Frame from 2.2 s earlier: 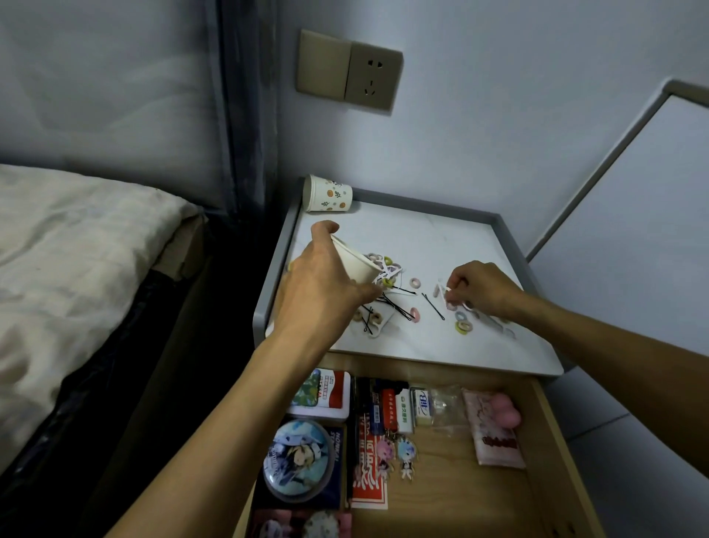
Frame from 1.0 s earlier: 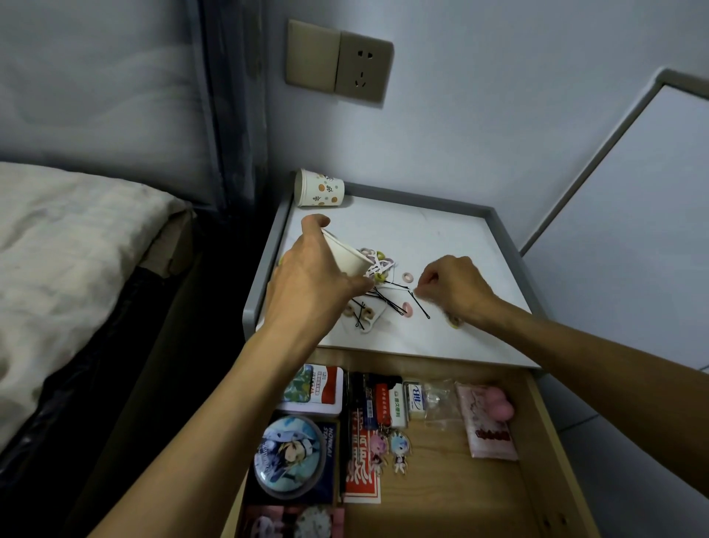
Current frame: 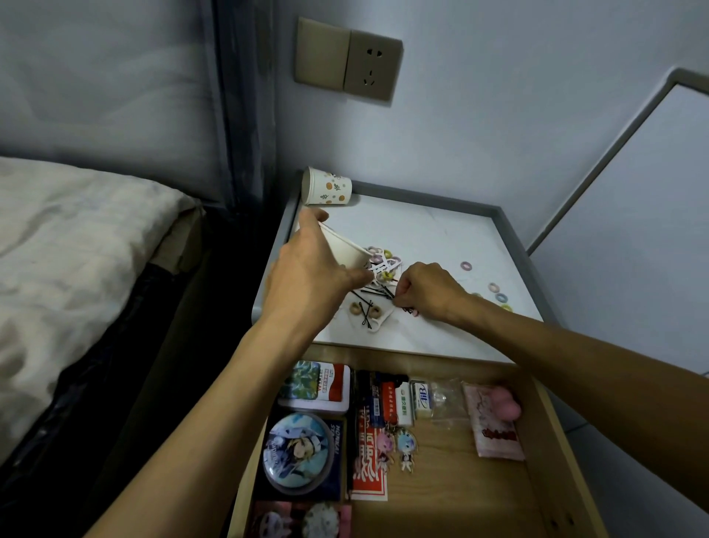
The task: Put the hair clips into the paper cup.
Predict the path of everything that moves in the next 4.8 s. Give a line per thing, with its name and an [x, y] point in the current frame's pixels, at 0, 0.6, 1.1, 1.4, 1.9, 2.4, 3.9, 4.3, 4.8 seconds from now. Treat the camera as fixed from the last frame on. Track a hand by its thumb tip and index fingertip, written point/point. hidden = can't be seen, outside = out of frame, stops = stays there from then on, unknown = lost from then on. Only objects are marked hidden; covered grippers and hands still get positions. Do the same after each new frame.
white paper cup: [343, 251] [349, 252] [363, 259] [348, 248] [335, 242] [331, 237] [342, 240] [347, 252] [328, 233]
bunch of black hair clips: [391, 295] [418, 268] [370, 247] hidden hidden hidden hidden hidden hidden
bunch of black hair clips: hidden [381, 294] [381, 294] [381, 294] [381, 294] [381, 294] [415, 272] [373, 240] hidden
left hand: [377, 269]/[325, 210] [385, 273]/[334, 214] [393, 284]/[350, 214] [383, 275]/[336, 210] [373, 263]/[321, 203] [370, 260]/[316, 199] [379, 260]/[327, 202] [382, 274]/[334, 209] [369, 256]/[313, 195]
right hand: [398, 302]/[401, 306] [424, 283]/[418, 278] [378, 245]/[367, 243] [398, 236]/[395, 238] [406, 280]/[408, 285] [410, 263]/[406, 264] [424, 273]/[423, 266] [378, 242]/[369, 242] [368, 293]/[367, 277]

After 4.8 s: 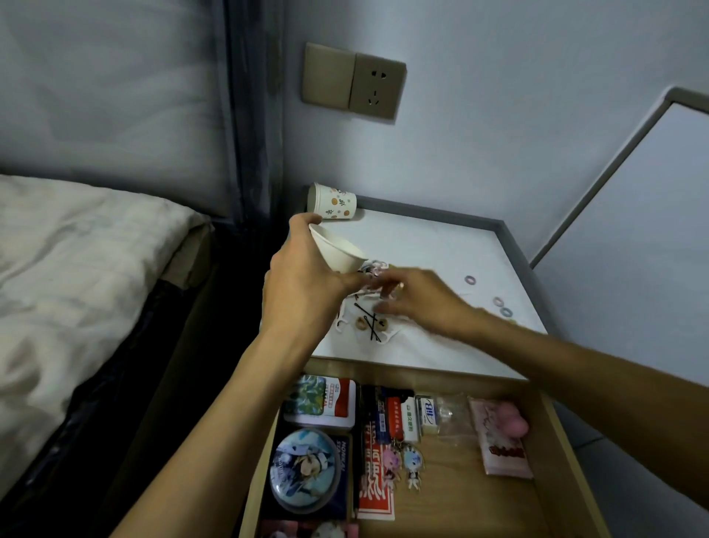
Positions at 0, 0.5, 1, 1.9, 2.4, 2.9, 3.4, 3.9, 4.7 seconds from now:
white paper cup: [336, 251] [337, 251] [338, 254] [324, 254] [351, 257] [338, 244] [339, 237] [335, 235] [332, 232]
bunch of black hair clips: [372, 324] [372, 324] [376, 321] [382, 258] hidden hidden hidden hidden hidden
left hand: [376, 273]/[320, 214] [373, 272]/[321, 213] [375, 274]/[322, 217] [359, 273]/[307, 217] [388, 273]/[338, 216] [373, 263]/[324, 207] [372, 255]/[325, 204] [372, 251]/[321, 202] [370, 249]/[318, 198]
right hand: [373, 308]/[373, 293] [398, 322]/[397, 315] [367, 321]/[384, 317] [395, 266]/[392, 267] [359, 251]/[351, 249] [389, 288]/[379, 277] [426, 275]/[420, 272] [384, 282]/[385, 278] [395, 283]/[392, 282]

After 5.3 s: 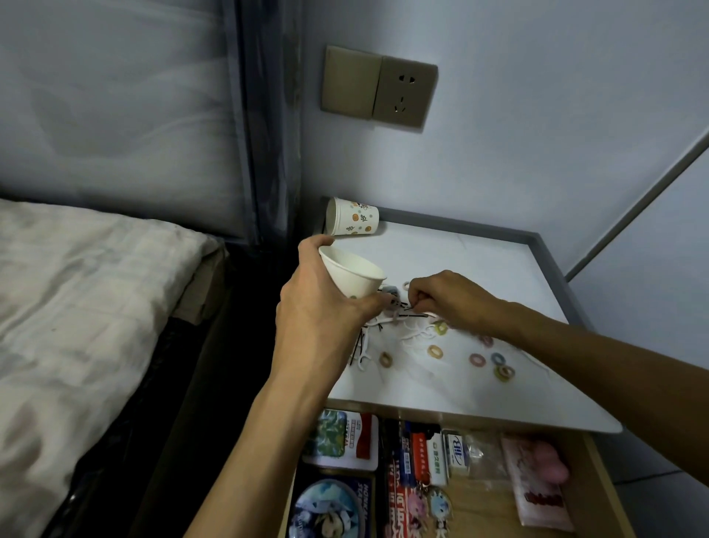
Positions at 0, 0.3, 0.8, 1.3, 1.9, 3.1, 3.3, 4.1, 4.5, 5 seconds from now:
white paper cup: [351, 274] [347, 271] [345, 269] [352, 270] [338, 264] [347, 267] [361, 280] [325, 271] [326, 271] [331, 271]
bunch of black hair clips: [407, 307] [407, 310] [459, 277] [428, 295] [412, 304] [443, 297] [414, 262] hidden hidden hidden
bunch of black hair clips: hidden hidden hidden hidden hidden [398, 293] [398, 293] [378, 285] [398, 279] [419, 266]
left hand: [396, 293]/[337, 235] [391, 288]/[332, 231] [392, 286]/[332, 230] [398, 285]/[338, 230] [381, 277]/[321, 224] [393, 284]/[332, 230] [401, 303]/[347, 241] [363, 295]/[313, 235] [369, 293]/[312, 233] [374, 290]/[317, 232]
right hand: [416, 309]/[419, 311] [415, 315]/[414, 315] [457, 283]/[458, 283] [433, 300]/[430, 297] [426, 301]/[425, 306] [461, 300]/[456, 304] [429, 266]/[423, 262] [378, 293]/[377, 285] [404, 283]/[402, 286] [419, 261]/[416, 272]

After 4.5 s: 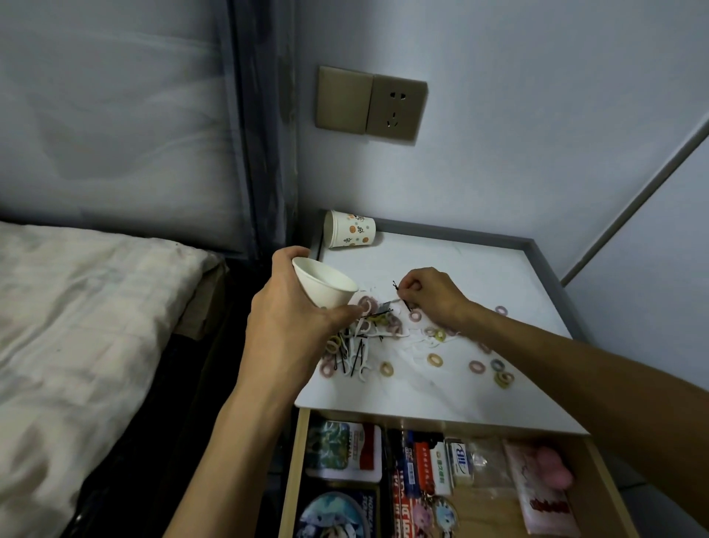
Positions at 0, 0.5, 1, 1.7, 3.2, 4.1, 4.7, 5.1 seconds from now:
white paper cup: [325, 284] [330, 284] [329, 280] [326, 281] [313, 276] [305, 273] [303, 273] [290, 273]
bunch of black hair clips: [397, 288] [416, 275] [376, 301] [394, 265] hidden hidden hidden hidden
bunch of black hair clips: hidden hidden hidden hidden [378, 318] hidden hidden [376, 277]
left hand: [367, 304]/[310, 248] [372, 301]/[315, 246] [370, 300]/[314, 245] [365, 300]/[312, 245] [350, 295]/[294, 239] [347, 293]/[287, 237] [346, 293]/[286, 236] [331, 290]/[272, 237]
right hand: [402, 293]/[400, 295] [417, 270]/[414, 281] [380, 303]/[374, 300] [403, 265]/[395, 266] [377, 308]/[390, 308] [382, 308]/[388, 302] [385, 309]/[391, 310] [378, 270]/[377, 273]

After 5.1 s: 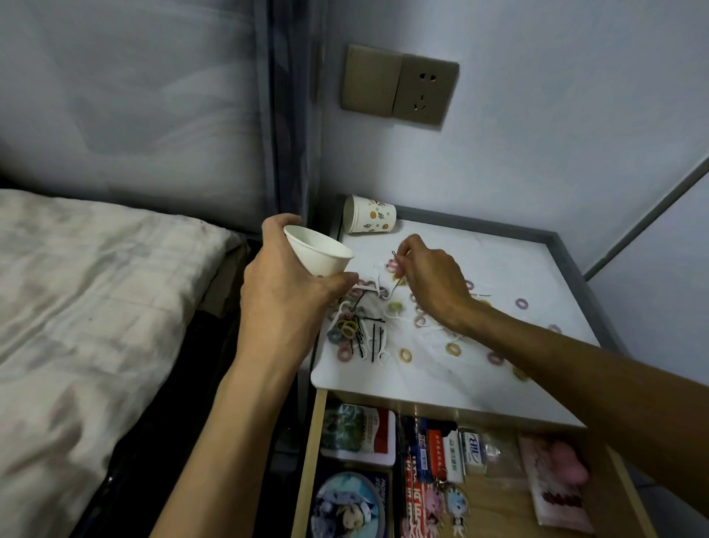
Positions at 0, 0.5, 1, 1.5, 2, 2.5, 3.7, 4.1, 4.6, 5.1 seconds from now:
white paper cup: [318, 253] [310, 252] [310, 251] [314, 251] [307, 250] [299, 251] [327, 255] [349, 264] [331, 255] [334, 255]
bunch of black hair clips: [398, 264] [354, 294] [360, 285] [365, 292] [357, 285] hidden [383, 221] [358, 254] hidden hidden
left hand: [358, 272]/[300, 216] [352, 270]/[291, 215] [350, 269]/[291, 216] [354, 268]/[294, 215] [347, 267]/[287, 213] [340, 268]/[281, 214] [369, 274]/[312, 218] [385, 283]/[335, 224] [373, 275]/[319, 218] [376, 274]/[319, 217]
right hand: [399, 256]/[399, 260] [356, 298]/[351, 294] [367, 285]/[365, 282] [367, 294]/[364, 288] [359, 280]/[359, 279] [346, 287]/[348, 288] [390, 222]/[388, 230] [359, 249]/[365, 254] [381, 287]/[374, 286] [384, 342]/[382, 340]

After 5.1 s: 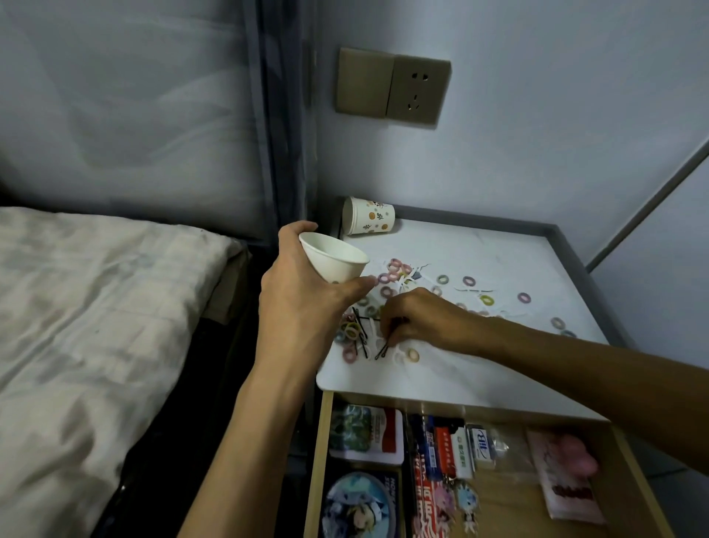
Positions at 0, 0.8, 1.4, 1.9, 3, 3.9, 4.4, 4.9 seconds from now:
bunch of black hair clips: [383, 348] [379, 311] [379, 318] [420, 302] [388, 317] [383, 303] [365, 337] [364, 336]
right hand: [388, 342]/[386, 340] [391, 313]/[383, 310] [401, 317]/[398, 316] [438, 296]/[435, 300] [389, 305]/[381, 313] [389, 309]/[381, 302] [377, 338]/[371, 339] [388, 335]/[390, 345]

